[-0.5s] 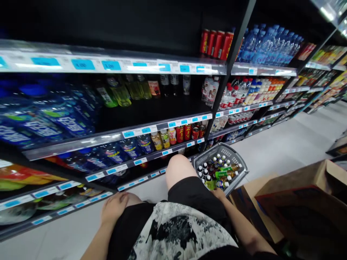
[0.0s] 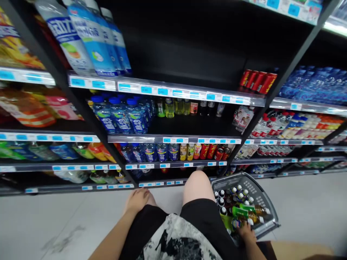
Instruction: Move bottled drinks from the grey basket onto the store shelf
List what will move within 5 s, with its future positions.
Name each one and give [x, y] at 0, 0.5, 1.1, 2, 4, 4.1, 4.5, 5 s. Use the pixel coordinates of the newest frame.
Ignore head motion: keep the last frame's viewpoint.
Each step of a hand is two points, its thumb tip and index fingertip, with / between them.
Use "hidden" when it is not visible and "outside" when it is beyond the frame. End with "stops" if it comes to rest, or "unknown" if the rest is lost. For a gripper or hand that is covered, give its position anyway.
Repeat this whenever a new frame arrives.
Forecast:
yellow drink bottle with blue label: [226, 220] [227, 215] [228, 203] [170, 205] [177, 208] [177, 208] [176, 210] [170, 212]
left hand: [147, 194]/[149, 192] [148, 193]/[150, 192] [155, 199]/[163, 194] [169, 215]/[179, 213] [177, 207]/[185, 205] [176, 206]/[185, 205] [174, 215]/[180, 210] [168, 207]/[179, 217]

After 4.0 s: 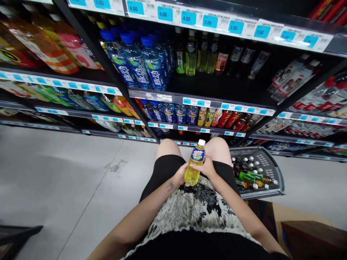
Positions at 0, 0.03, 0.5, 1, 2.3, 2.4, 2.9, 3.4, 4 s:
yellow drink bottle with blue label: [195, 163] [195, 163] [194, 164] [189, 165] stops
left hand: [192, 162]/[199, 162] [192, 161]/[200, 162] [190, 167]/[195, 165] [185, 161]/[194, 169] stops

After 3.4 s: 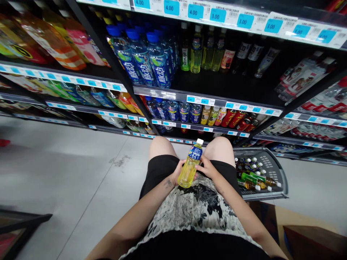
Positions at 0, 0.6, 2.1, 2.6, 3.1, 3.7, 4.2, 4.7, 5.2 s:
yellow drink bottle with blue label: [190, 165] [193, 164] [194, 163] [202, 159] [201, 158] [197, 161] [214, 139] [230, 79] [211, 69]
left hand: [186, 160]/[196, 169] [188, 159]/[198, 169] [190, 158]/[201, 171] [195, 170]/[204, 173] [193, 164]/[203, 172] [190, 160]/[197, 162] [164, 148]/[160, 141] [163, 143]/[160, 140] [164, 143]/[163, 139]
right hand: [194, 165]/[193, 158] [195, 164]/[194, 157] [198, 153]/[195, 153] [203, 149]/[197, 155] [203, 148]/[198, 152] [193, 163]/[207, 150] [209, 145]/[221, 134] [220, 88]/[245, 77] [204, 68]/[221, 65]

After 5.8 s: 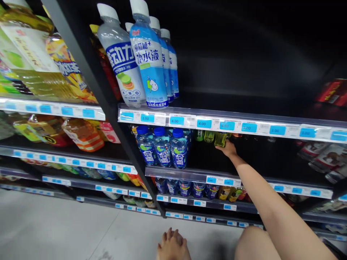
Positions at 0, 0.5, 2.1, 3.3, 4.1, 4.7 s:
left hand: [180, 243]/[177, 232] [180, 241]/[178, 230] [182, 242]/[177, 230] [187, 237]/[180, 230] [190, 233]/[183, 226] [186, 238]/[181, 229]
right hand: [216, 147]/[224, 143] [215, 148]/[216, 143] [212, 150]/[215, 144] outside outside outside

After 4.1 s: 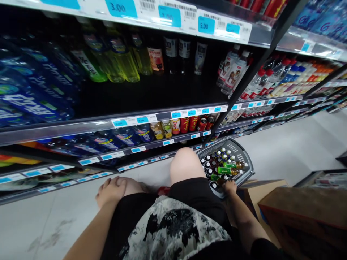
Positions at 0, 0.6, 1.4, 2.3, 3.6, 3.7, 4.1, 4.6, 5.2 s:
tea bottle with green label: [222, 181] [221, 173] [207, 196] [204, 195] [187, 194] [185, 194] [182, 197] stops
left hand: [123, 177]/[117, 176] [118, 182]/[114, 178] [108, 186]/[104, 182] [106, 187]/[101, 183] [106, 190]/[101, 186] stops
right hand: [223, 184]/[227, 183] [226, 169]/[232, 169] [215, 175]/[225, 179] [195, 209]/[200, 180] [193, 190]/[179, 190] [190, 189]/[177, 190] [186, 195]/[175, 194] [188, 193]/[175, 196] [189, 193]/[175, 195]

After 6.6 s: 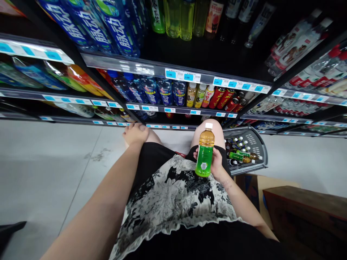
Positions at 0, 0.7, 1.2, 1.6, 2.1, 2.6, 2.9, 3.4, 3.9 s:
tea bottle with green label: [205, 152] [224, 156] [242, 157] [244, 167] [239, 167] [227, 160] [224, 158] [195, 144] [190, 85]
left hand: [146, 128]/[142, 125] [146, 128]/[141, 124] [147, 126]/[143, 123] [147, 126]/[143, 123] [146, 126]/[141, 123] [145, 128]/[142, 125] [140, 131]/[136, 128] [147, 134]/[141, 129] [145, 132]/[140, 128]
right hand: [211, 149]/[198, 149] [231, 159]/[214, 142] [259, 164]/[239, 133] [275, 167]/[238, 145] [267, 169]/[234, 147] [240, 148]/[222, 144] [232, 150]/[218, 148] [201, 131]/[194, 132] [191, 69]/[194, 76]

